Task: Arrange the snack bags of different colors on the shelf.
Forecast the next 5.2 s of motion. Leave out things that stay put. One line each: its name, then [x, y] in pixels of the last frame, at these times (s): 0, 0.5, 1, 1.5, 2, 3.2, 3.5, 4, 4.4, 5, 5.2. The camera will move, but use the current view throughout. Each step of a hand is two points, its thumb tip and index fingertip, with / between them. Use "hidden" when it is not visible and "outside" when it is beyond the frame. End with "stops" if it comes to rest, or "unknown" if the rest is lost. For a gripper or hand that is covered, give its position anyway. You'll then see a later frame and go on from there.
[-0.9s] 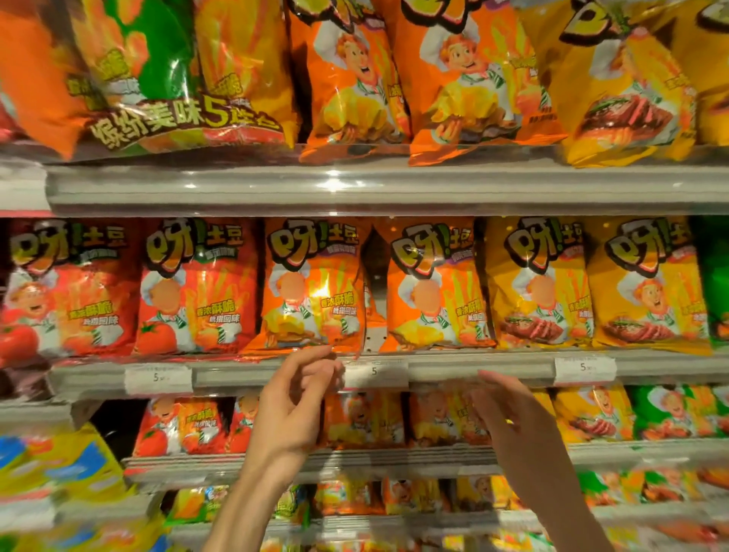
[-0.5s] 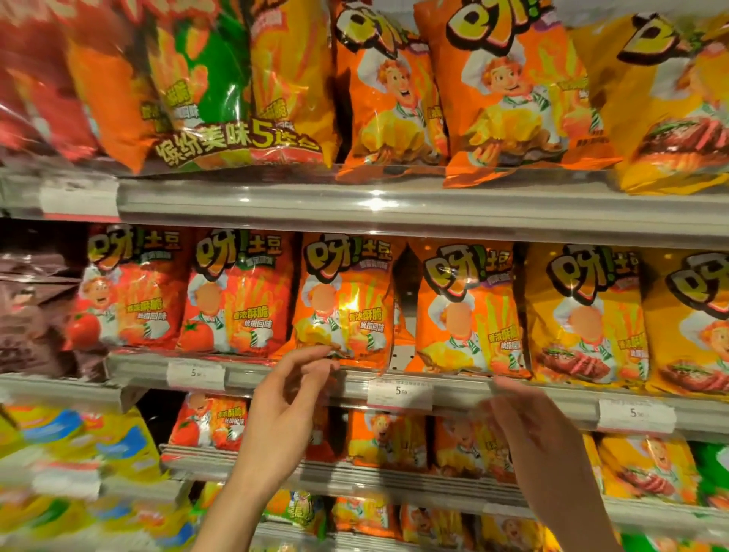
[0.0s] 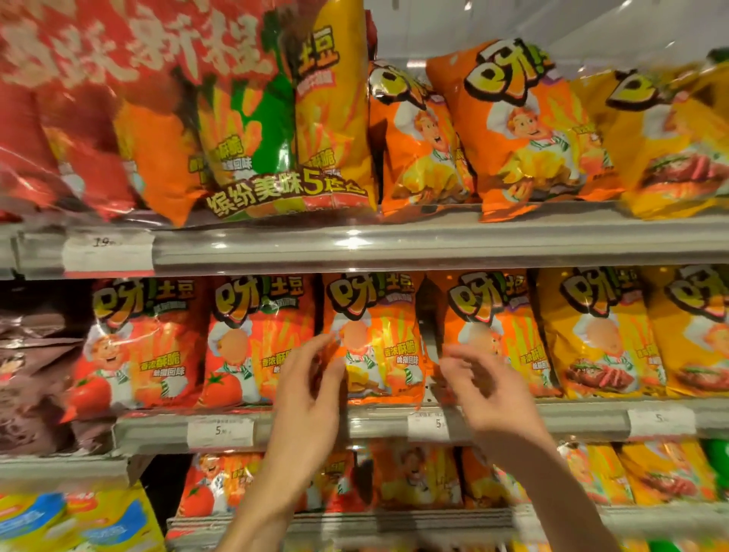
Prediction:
left hand: [338, 354]/[337, 331] [354, 292]/[333, 305] [346, 284]/[335, 288] [370, 309]/[328, 277] [371, 312]/[341, 280] [258, 415]/[259, 399] [182, 419]/[196, 401] [219, 348]/[198, 313] [236, 325]/[208, 309] [237, 309]/[223, 312] [226, 308]/[225, 302]
right hand: [443, 364]/[438, 349] [393, 278]/[414, 290] [398, 281]/[423, 276] [406, 316]/[419, 287] [454, 321]/[474, 295] [408, 448]/[417, 431] [358, 449]/[366, 431] [287, 346]/[304, 319] [263, 329]/[314, 311] [269, 316]/[328, 306] [267, 319]/[326, 304]

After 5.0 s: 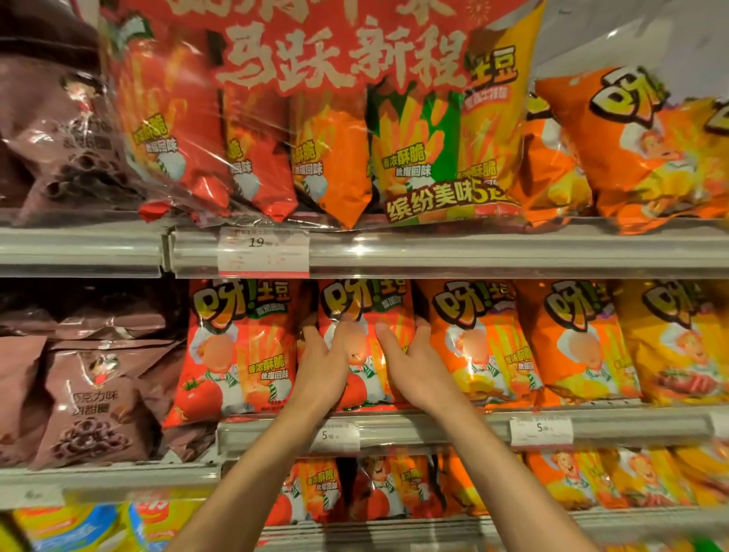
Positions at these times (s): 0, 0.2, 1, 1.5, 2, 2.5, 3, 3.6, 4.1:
red tomato potato snack bag: [236, 347] [236, 347] [236, 347] [236, 347] [236, 347] [256, 344] [258, 345] [254, 343] [267, 344]
left hand: [347, 313]/[315, 316] [337, 311]/[318, 306] [348, 343]/[318, 307] [282, 403]/[278, 383] [188, 372]/[186, 348] [230, 361]/[214, 321] [231, 312]/[208, 294] [234, 327]/[207, 285] [265, 334]/[238, 295]
right hand: [381, 320]/[420, 312] [382, 323]/[422, 309] [420, 355]/[425, 328] [454, 415]/[451, 401] [315, 368]/[312, 357] [274, 346]/[311, 315] [272, 320]/[307, 321] [280, 330]/[302, 301] [345, 340]/[378, 315]

